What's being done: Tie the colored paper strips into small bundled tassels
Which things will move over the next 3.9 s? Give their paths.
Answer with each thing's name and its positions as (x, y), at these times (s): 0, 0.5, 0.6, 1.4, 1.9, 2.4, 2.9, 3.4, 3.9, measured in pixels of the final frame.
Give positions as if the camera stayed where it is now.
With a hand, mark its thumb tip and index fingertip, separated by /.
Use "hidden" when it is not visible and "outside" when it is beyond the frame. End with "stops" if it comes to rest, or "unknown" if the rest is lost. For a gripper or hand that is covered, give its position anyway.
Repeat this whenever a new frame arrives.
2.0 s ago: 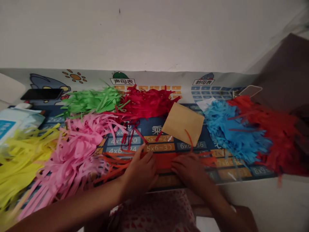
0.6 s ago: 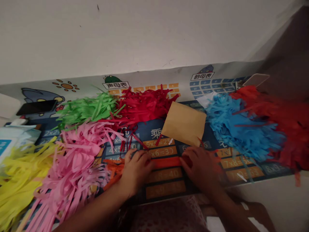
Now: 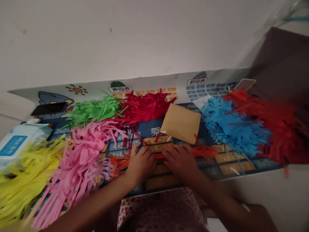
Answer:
orange fringed paper strip: (159, 156) (163, 155) (163, 156) (163, 156) (159, 155) (159, 155) (162, 156) (164, 154) (167, 173)
right hand: (168, 158)/(167, 156) (176, 153)/(178, 156) (176, 152)/(178, 156) (170, 155)/(171, 156) (161, 155)/(161, 153) (164, 155)/(165, 156) (175, 153)/(176, 154) (172, 156)/(171, 157) (168, 169)/(169, 172)

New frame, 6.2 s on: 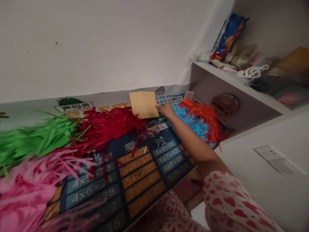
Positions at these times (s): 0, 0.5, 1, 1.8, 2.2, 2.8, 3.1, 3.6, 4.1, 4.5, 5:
orange fringed paper strip: hidden hidden hidden (138, 194) (135, 196) (133, 219) (135, 218) (140, 216) (144, 214) (145, 219) outside

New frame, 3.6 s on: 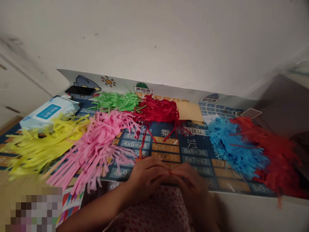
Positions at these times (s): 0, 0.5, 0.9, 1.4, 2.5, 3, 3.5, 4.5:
orange fringed paper strip: (164, 173) (166, 174) (162, 180) (146, 209) (164, 185) (164, 188) (164, 191) (157, 182)
thin white tie strip: hidden hidden hidden hidden hidden (201, 196) (182, 164) (168, 161)
left hand: (168, 175)/(171, 176) (168, 178)/(171, 179) (165, 180)/(166, 183) (168, 193)/(164, 198) (176, 190)/(173, 195) (178, 199)/(179, 205) (175, 176)/(177, 175) (167, 167)/(166, 164)
right hand: (173, 174)/(171, 177) (174, 178)/(172, 181) (179, 185)/(176, 186) unknown

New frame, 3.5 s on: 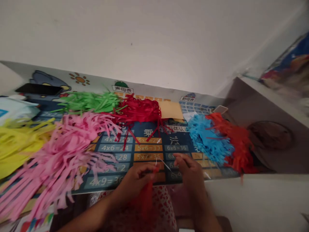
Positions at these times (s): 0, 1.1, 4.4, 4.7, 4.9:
orange fringed paper strip: (146, 193) (140, 187) (133, 200) stops
blue fringed paper strip: hidden hidden (138, 147) (144, 158) (142, 155)
thin white tie strip: (163, 162) (149, 162) hidden hidden hidden
left hand: (156, 176)/(158, 174) (147, 168)/(148, 166) (122, 165)/(134, 157) (136, 171)/(142, 161) (131, 167)/(138, 162)
right hand: (177, 156)/(173, 157) (149, 168)/(152, 172) (177, 137)/(158, 133) (150, 172)/(150, 158) (152, 160)/(147, 161)

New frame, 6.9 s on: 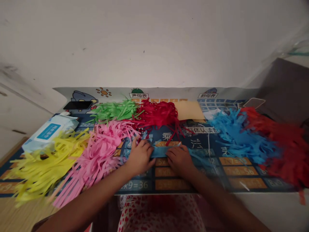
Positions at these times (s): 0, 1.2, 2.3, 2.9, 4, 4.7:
left hand: (154, 157)/(154, 151) (152, 148)/(149, 152) (152, 149)/(152, 150) (153, 146)/(154, 146) (154, 147)/(153, 149) (159, 146)/(159, 149)
right hand: (168, 155)/(165, 155) (168, 147)/(170, 149) (171, 150)/(173, 152) (171, 148)/(172, 148) (171, 147)/(172, 148) (167, 145)/(168, 148)

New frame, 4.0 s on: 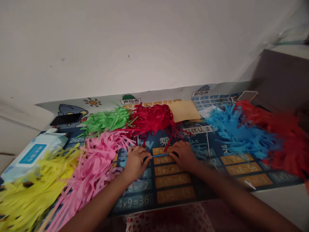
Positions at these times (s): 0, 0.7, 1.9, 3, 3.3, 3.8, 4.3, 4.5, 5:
blue fringed paper strip: (161, 155) (161, 154) (174, 195) (161, 199) (161, 200) (161, 188) (165, 186) (164, 183) (164, 187)
left hand: (152, 156)/(151, 157) (157, 154)/(158, 157) (169, 183)/(173, 182) (164, 169)/(164, 172) (164, 177)/(167, 179) (162, 181)/(165, 185) (167, 184)/(169, 184) (164, 183)/(165, 181) (168, 186)/(168, 187)
right hand: (170, 152)/(171, 154) (165, 152)/(167, 155) (171, 176)/(173, 176) (203, 144)/(203, 142) (170, 177)/(170, 171) (169, 180)/(172, 178) (171, 179)/(170, 178) (173, 178)/(172, 176) (172, 185)/(173, 185)

